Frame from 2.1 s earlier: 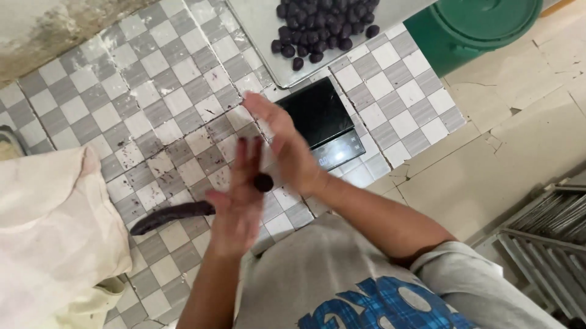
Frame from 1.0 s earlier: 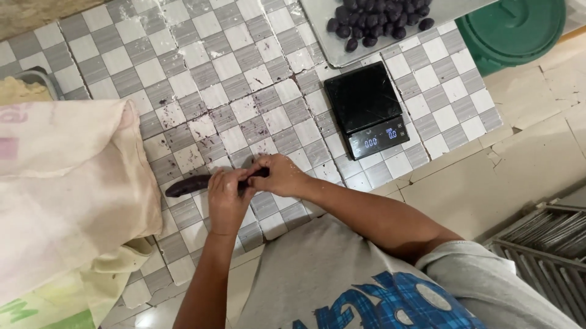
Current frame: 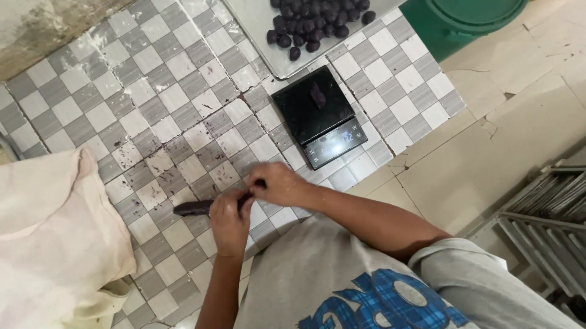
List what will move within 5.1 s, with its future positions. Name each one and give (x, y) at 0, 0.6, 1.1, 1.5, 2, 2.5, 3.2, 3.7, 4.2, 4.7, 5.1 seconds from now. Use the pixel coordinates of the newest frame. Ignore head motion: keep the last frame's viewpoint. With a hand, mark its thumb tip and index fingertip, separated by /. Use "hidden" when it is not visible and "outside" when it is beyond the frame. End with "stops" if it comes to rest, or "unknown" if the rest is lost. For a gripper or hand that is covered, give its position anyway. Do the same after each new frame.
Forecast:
purple dough log: (211, 207) (221, 206) (231, 201) (224, 201) (220, 205) (220, 205) (215, 208) (216, 207) (225, 203) (220, 203) (216, 207)
small purple dough piece: (318, 94) (321, 94) (291, 180) (343, 91) (327, 99) (327, 99) hidden hidden hidden (386, 87) (358, 97)
small purple dough piece: (260, 184) (304, 105) (304, 105) (304, 105) (261, 148) hidden hidden (320, 117) stops
left hand: (255, 200)/(241, 194) (268, 194)/(259, 187) (283, 181)/(281, 179) (241, 196)/(232, 184) (238, 196)/(235, 179) (260, 190)/(267, 188) (239, 219)/(226, 194) (247, 199)/(237, 191) (278, 190)/(279, 190) (231, 201)/(223, 190) (242, 218)/(224, 198)
right hand: (251, 188)/(249, 183) (320, 112)/(319, 92) (287, 199)/(270, 166) (321, 110)/(329, 82) (265, 156)/(259, 132) (261, 201)/(252, 180) (307, 123)/(312, 96) (329, 115)/(312, 94) (283, 201)/(267, 177) (362, 97)/(374, 77) (324, 99)/(322, 82)

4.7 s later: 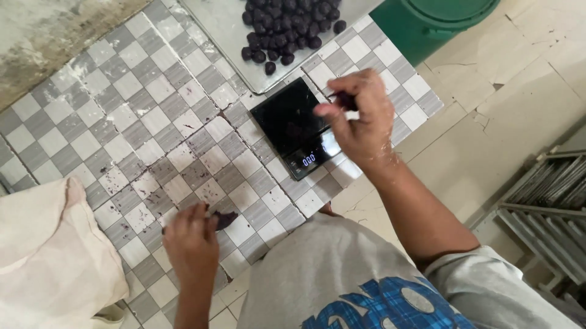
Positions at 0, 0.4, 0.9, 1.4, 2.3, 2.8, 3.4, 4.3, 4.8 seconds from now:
purple dough log: (201, 222) (202, 225) (195, 229) (195, 229) (195, 232) (200, 219) (231, 195) (201, 226) (201, 227)
small purple dough piece: (345, 100) (320, 111) (291, 125) (291, 125) (291, 125) (291, 125) (291, 125) (291, 125) hidden
small purple dough piece: (294, 130) (294, 130) (248, 205) (281, 179) (336, 139) (323, 113) (308, 85) hidden hidden
left hand: (214, 219)/(206, 208) (230, 234)/(210, 215) (242, 215)/(246, 206) (244, 215)/(247, 212) (225, 244)/(208, 224) (254, 215)/(240, 199) (313, 173)/(320, 172) (240, 219)/(218, 208) (238, 160)/(278, 133)
right hand: (316, 114)/(329, 93) (297, 112)/(293, 96) (246, 201)/(250, 194) (260, 213)/(253, 200) (326, 139)/(325, 132) (298, 125)/(290, 111) (328, 174)/(309, 167) (292, 107)/(281, 96) (244, 238)/(207, 190)

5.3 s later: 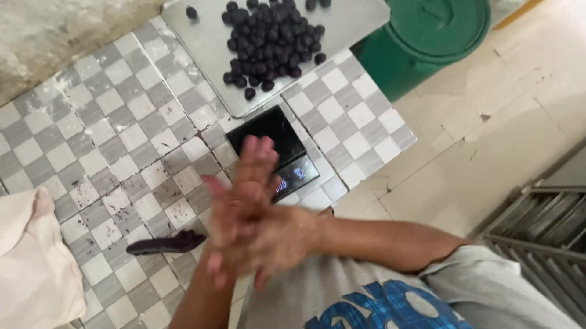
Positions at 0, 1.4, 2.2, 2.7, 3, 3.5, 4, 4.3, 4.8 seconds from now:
purple dough log: (167, 244) (167, 244) (152, 201) (166, 227) (163, 233) (163, 242) (176, 239) stops
small purple dough piece: hidden hidden hidden hidden (202, 216) (234, 174) (266, 131) hidden hidden
small purple dough piece: hidden hidden hidden hidden hidden hidden (209, 220) (229, 142) (255, 154)
left hand: (204, 218)/(234, 164) (196, 191)/(243, 152) (180, 171)/(140, 147) (198, 223)/(186, 209) (190, 227)/(183, 219) (198, 234)/(184, 224) (212, 228)/(197, 226) (220, 227)/(201, 220) (223, 211)/(210, 200)
right hand: (248, 262)/(221, 229) (211, 310)/(167, 280) (284, 33)/(294, 12) (211, 232)/(209, 197) (173, 233)/(173, 216) (239, 158)/(232, 138) (196, 229)/(197, 224) (220, 158)/(216, 142) (268, 142)/(261, 131)

